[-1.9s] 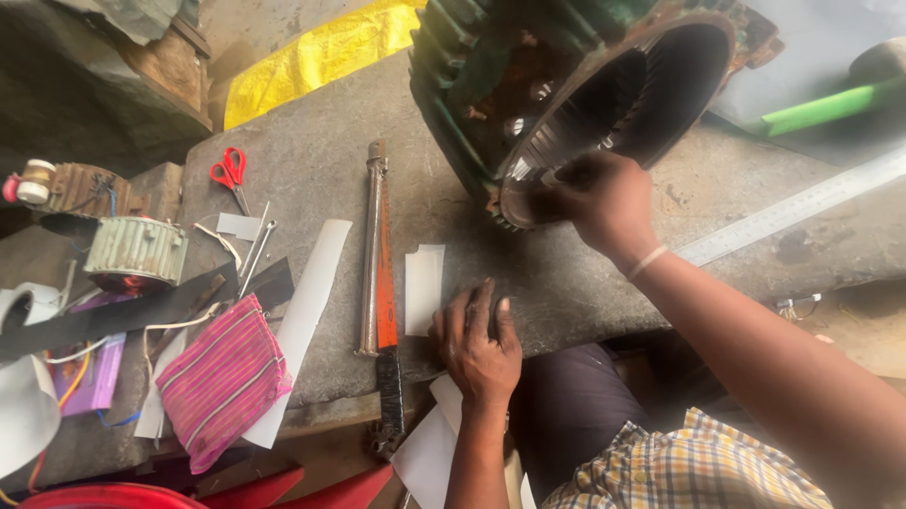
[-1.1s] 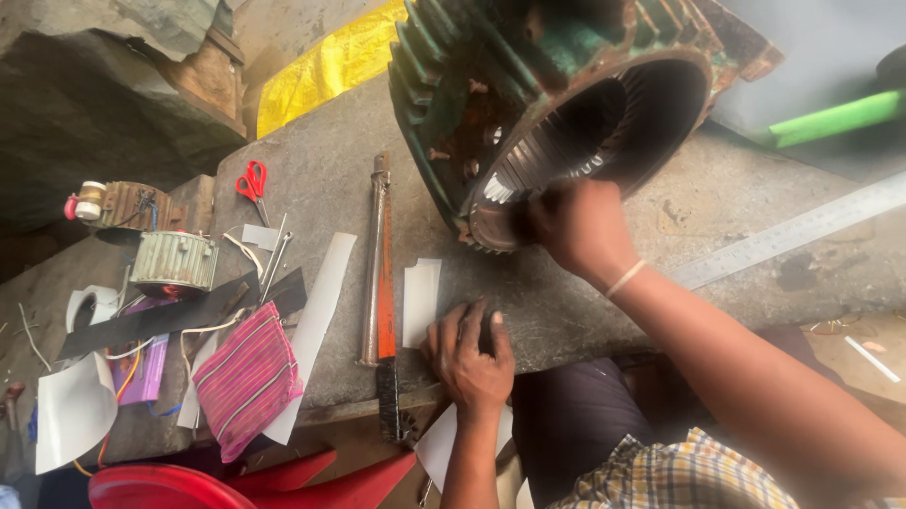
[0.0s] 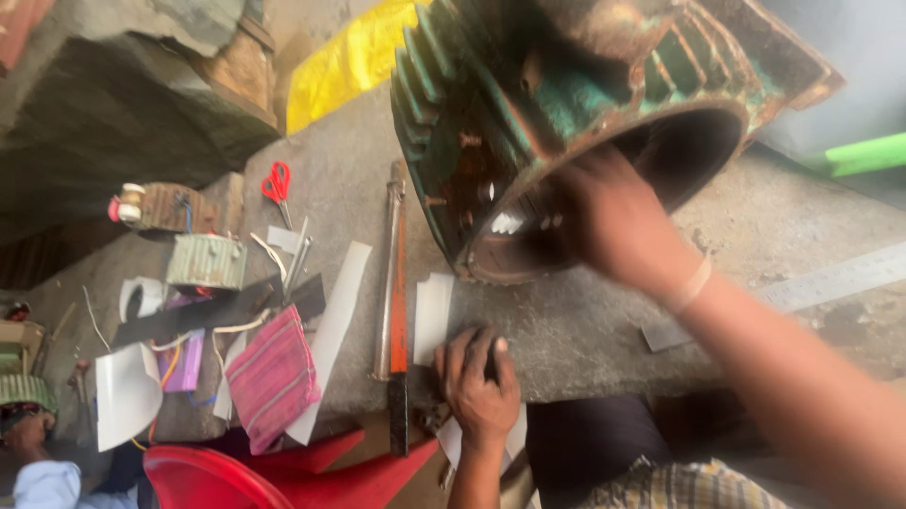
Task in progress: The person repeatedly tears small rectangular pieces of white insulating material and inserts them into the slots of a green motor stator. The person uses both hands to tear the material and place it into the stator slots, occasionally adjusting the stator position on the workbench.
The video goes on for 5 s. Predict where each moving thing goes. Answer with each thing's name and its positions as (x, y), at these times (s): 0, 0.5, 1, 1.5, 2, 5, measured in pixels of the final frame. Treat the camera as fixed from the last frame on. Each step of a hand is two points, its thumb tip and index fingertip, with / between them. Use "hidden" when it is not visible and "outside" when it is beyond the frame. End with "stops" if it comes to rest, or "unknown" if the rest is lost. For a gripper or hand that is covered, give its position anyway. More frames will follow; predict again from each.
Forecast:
white insulation paper piece: (430, 321) (432, 313) (485, 334) (645, 492) (651, 507) (678, 448)
left hand: (499, 340)/(492, 326) (445, 353)/(433, 331) (525, 390)/(469, 355) (622, 496)/(644, 469) (628, 461)/(617, 441) unknown
right hand: (566, 212)/(550, 167) (525, 156)/(510, 135) (658, 290)/(649, 270) (665, 474)/(660, 469) (652, 459)/(647, 452) (678, 416)/(685, 411)

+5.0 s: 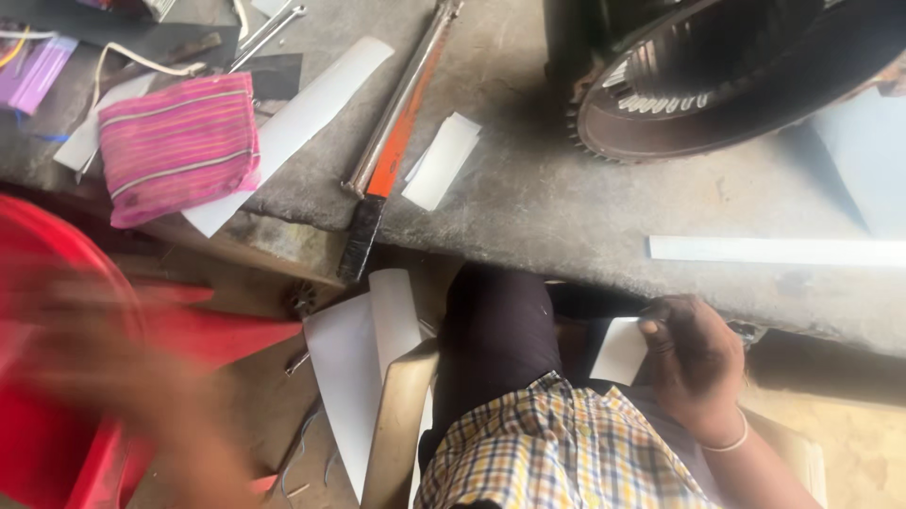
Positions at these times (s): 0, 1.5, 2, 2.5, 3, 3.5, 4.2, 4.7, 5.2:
white insulation paper piece: (621, 351) (628, 354) (624, 363) (606, 360) (712, 369) (657, 392) (654, 379) (650, 363) (627, 369)
right hand: (646, 320)/(652, 318) (664, 330)/(645, 333) (655, 340)/(643, 335) (670, 363)/(655, 360) (737, 338)/(738, 306) (692, 359)/(694, 349) (670, 344)/(661, 338) (668, 338)/(664, 331) (679, 340)/(649, 349)

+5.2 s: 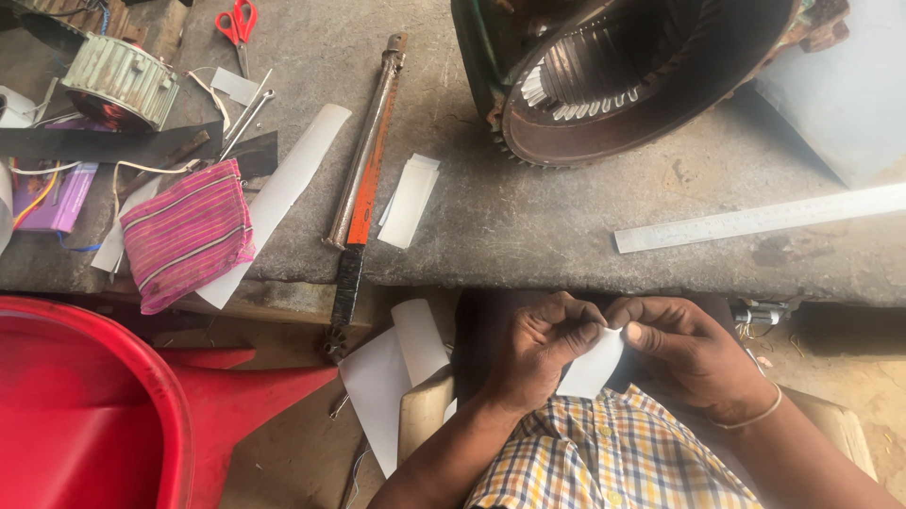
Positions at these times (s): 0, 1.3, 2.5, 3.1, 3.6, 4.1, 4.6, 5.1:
steel ruler: (767, 218) (767, 218) (757, 193) (795, 212) (804, 211) (772, 212) (761, 192) (744, 215)
white insulation paper piece: (592, 363) (597, 309) (549, 243) (559, 244) (544, 248) (548, 244) (543, 246) (517, 281)
left hand: (596, 330)/(601, 330) (586, 302)/(588, 307) (571, 285)/(595, 250) (581, 291)/(587, 267) (588, 290)/(587, 257) (574, 291)/(593, 260) (569, 287)/(581, 252) (558, 304)/(565, 290)
right hand: (632, 328)/(611, 340) (628, 329)/(623, 308) (597, 213)/(588, 196) (631, 267)/(621, 252) (650, 234)/(640, 221) (604, 246)/(594, 224) (594, 235)/(581, 210) (608, 289)/(597, 258)

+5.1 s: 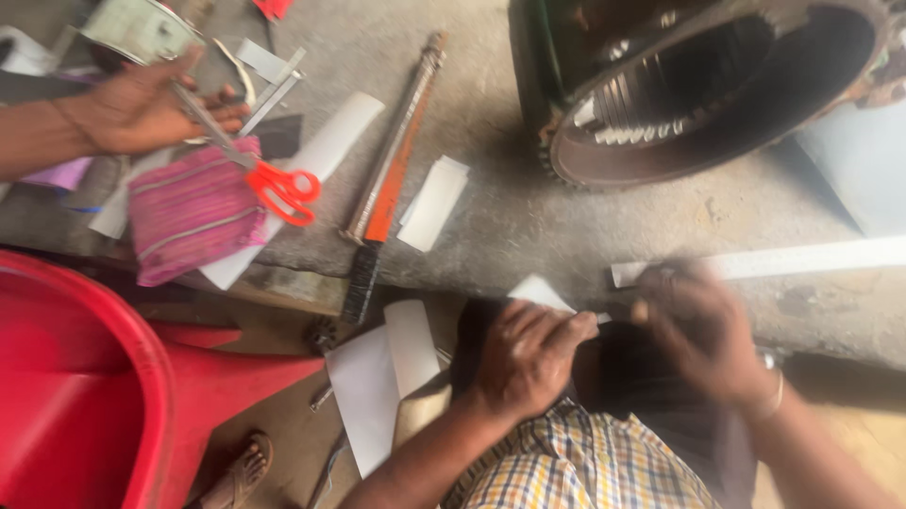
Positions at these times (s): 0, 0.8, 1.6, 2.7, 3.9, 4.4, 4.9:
white insulation paper piece: (546, 300) (561, 334) (586, 158) hidden hidden hidden hidden
white insulation paper piece: (433, 205) (433, 205) (433, 205) (433, 205) (433, 205) (439, 189) (509, 299)
left hand: (586, 328)/(595, 315) (557, 344)/(554, 305) (539, 322)/(534, 292) (539, 316)/(538, 297) (538, 317)/(536, 298) (486, 253)/(452, 214) (485, 316)/(500, 304)
right hand: (639, 319)/(632, 287) (574, 354)/(580, 308) (594, 137)/(594, 139) (588, 134)/(589, 151) (594, 138)/(621, 124) (598, 135)/(615, 132) (642, 210)/(638, 186)

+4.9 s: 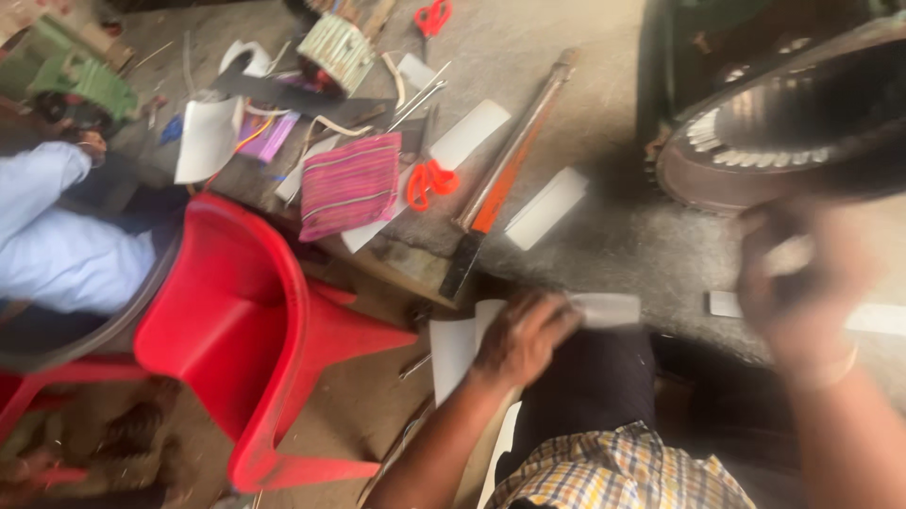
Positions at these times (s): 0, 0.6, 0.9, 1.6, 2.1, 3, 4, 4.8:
white insulation paper piece: (597, 310) (665, 429) (680, 440) (675, 452) (675, 417) (659, 428) (645, 395) (693, 444)
left hand: (568, 319)/(585, 310) (663, 379)/(661, 359) (676, 393)/(676, 377) (684, 403)/(682, 391) (679, 402)/(680, 394) (670, 394)/(675, 395) (662, 392)/(654, 389) (703, 397)/(702, 384)
right hand: (753, 238)/(751, 212) (686, 394)/(684, 379) (696, 404)/(692, 383) (702, 410)/(696, 399) (703, 403)/(696, 400) (708, 402)/(685, 401) (688, 428)/(683, 419) (722, 411)/(724, 403)

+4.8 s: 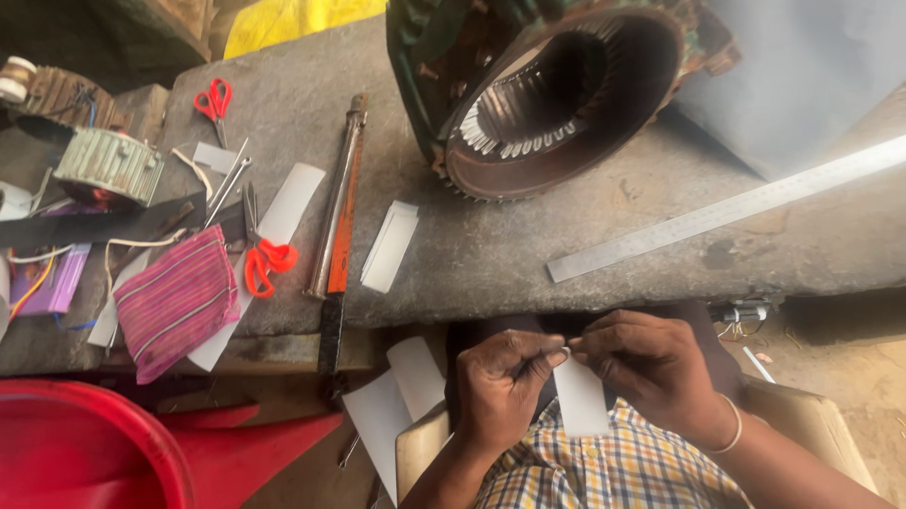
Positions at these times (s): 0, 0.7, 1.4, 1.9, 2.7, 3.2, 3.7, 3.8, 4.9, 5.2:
steel ruler: (736, 209) (736, 209) (736, 209) (736, 209) (736, 209) (736, 209) (699, 221) (703, 221) (682, 190) (686, 197)
white insulation paper piece: (580, 394) (588, 391) (576, 383) (558, 381) (551, 382) (551, 388) (496, 289) (487, 286) (522, 267) (522, 270)
left hand: (563, 353)/(558, 343) (565, 353)/(560, 341) (562, 353)/(555, 343) (553, 363)/(553, 361) (541, 349)/(545, 348) (544, 363)/(545, 362) (521, 312)/(527, 303) (524, 306)/(531, 293) (551, 304)/(564, 271) (551, 300)/(544, 267)
right hand: (582, 357)/(581, 349) (590, 354)/(578, 341) (580, 347)/(577, 347) (580, 353)/(569, 355) (577, 353)/(566, 357) (580, 366)/(572, 368) (579, 286)/(574, 249) (579, 280)/(574, 242) (564, 243)/(548, 224) (575, 267)/(560, 244)

